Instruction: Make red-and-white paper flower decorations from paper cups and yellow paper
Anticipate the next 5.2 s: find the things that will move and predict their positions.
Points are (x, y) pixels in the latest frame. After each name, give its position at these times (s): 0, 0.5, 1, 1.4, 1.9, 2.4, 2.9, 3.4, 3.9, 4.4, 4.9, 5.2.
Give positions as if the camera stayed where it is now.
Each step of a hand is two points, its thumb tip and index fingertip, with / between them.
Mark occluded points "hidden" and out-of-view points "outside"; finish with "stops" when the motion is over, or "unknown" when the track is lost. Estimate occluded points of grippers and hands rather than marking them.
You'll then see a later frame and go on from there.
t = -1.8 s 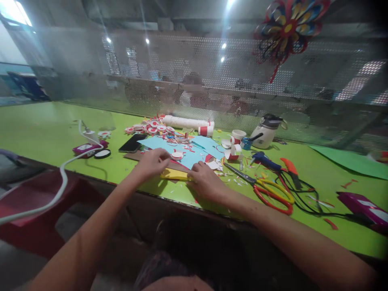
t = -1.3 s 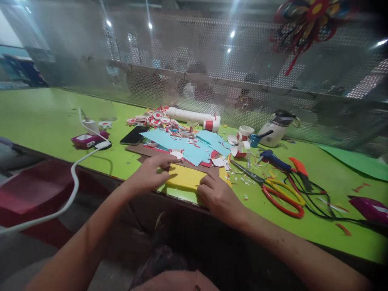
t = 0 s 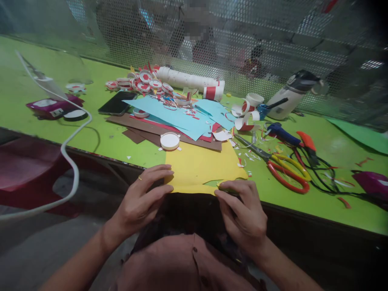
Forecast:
yellow paper sheet: (201, 167) (197, 168) (198, 165) (199, 166) (202, 166) (205, 165) (197, 161) (202, 162) (202, 166) (201, 163) (201, 159) (201, 164)
white paper cup bottom: (170, 141) (170, 141) (170, 141) (170, 141) (174, 118) (175, 114) (177, 116) stops
left hand: (162, 192)/(176, 191) (158, 193)/(168, 197) (150, 196)/(159, 190) (166, 151)/(162, 127) (177, 123)/(175, 105) (181, 114)/(178, 103) (181, 172)/(186, 146) (186, 165)/(189, 157) (176, 188)/(180, 187) (180, 184)/(179, 169) (179, 174)/(186, 160) (181, 190)/(186, 182)
right hand: (224, 200)/(214, 193) (245, 196)/(240, 184) (202, 193)/(191, 192) (203, 190)/(191, 190) (204, 191)/(192, 191) (210, 190)/(200, 190) (207, 169)/(205, 168) (224, 161)/(219, 157) (229, 188)/(225, 179) (223, 183)/(221, 185) (224, 171)/(219, 176) (224, 186)/(215, 183)

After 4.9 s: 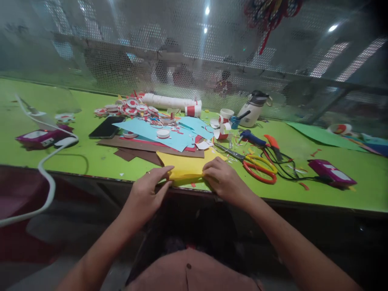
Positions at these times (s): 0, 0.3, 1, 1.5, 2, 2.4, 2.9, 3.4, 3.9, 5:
left hand: (169, 182)/(173, 169) (172, 196)/(175, 187) (176, 199)/(181, 197) (176, 196)/(178, 196) (174, 191)/(175, 197) (175, 187)/(173, 196) (178, 189)/(174, 191) (178, 189)/(183, 186) (169, 178)/(176, 178) (172, 177)/(176, 180)
right hand: (206, 175)/(204, 180) (208, 187)/(200, 186) (207, 182)/(204, 186) (206, 179)/(207, 183) (204, 177)/(209, 182) (204, 176)/(208, 181) (209, 177)/(208, 177) (219, 175)/(212, 166) (219, 169)/(214, 167) (198, 172)/(197, 178)

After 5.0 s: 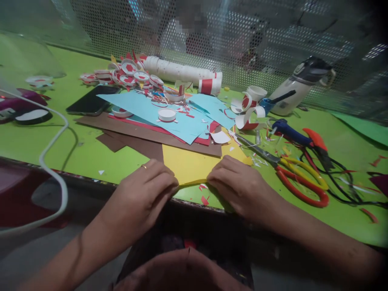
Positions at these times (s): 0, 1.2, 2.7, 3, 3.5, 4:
yellow paper sheet: (193, 165) (193, 165) (200, 163) (198, 163) (197, 164) (202, 164)
left hand: (173, 187)/(178, 191) (176, 177)/(178, 179) (189, 181)/(183, 189) (188, 181)/(184, 186) (187, 183)/(184, 185) (186, 185)/(190, 186)
right hand: (213, 182)/(210, 187) (215, 172)/(208, 172) (223, 178)/(227, 187) (224, 178)/(226, 186) (223, 177)/(226, 184) (225, 180)/(223, 179)

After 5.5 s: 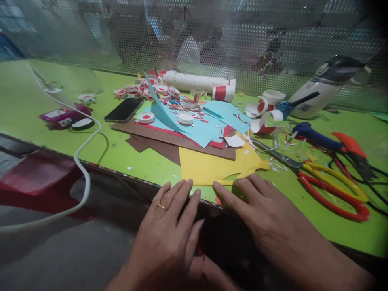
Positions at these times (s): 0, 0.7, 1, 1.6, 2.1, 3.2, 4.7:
yellow paper sheet: (215, 167) (214, 165) (215, 165) (214, 167) (213, 166) (213, 168) (238, 171)
left hand: (196, 218)/(202, 194) (223, 230)/(225, 201) (222, 230)/(226, 202) (212, 229)/(219, 203) (205, 222)/(206, 193) (197, 221)/(192, 190) (215, 152)/(228, 170)
right hand: (233, 210)/(215, 186) (234, 210)/(215, 188) (235, 209)/(213, 187) (242, 208)/(220, 188) (268, 198)/(244, 182) (263, 205)/(242, 185) (247, 161)/(243, 166)

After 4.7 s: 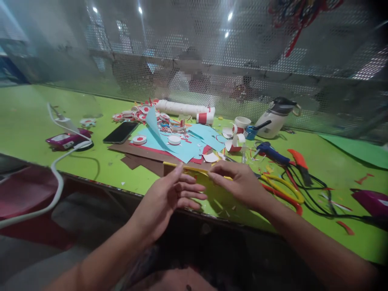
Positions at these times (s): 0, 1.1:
yellow paper sheet: (203, 182) (190, 183)
left hand: (186, 169)/(197, 181) (187, 213)/(196, 218)
right hand: (210, 175)/(209, 178) (214, 192)/(209, 194)

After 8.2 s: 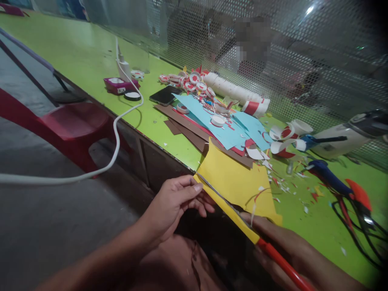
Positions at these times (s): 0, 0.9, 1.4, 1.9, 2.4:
scissors with red and yellow handles: (249, 229) (271, 251) (302, 282) outside outside
folded yellow paper strip: (227, 209) (181, 196) (206, 257) (233, 253) (263, 250)
left hand: (205, 185)/(210, 195) (182, 176)/(180, 177) (241, 243)/(226, 238) outside outside
right hand: (260, 257)/(242, 221) outside/(252, 275) unknown

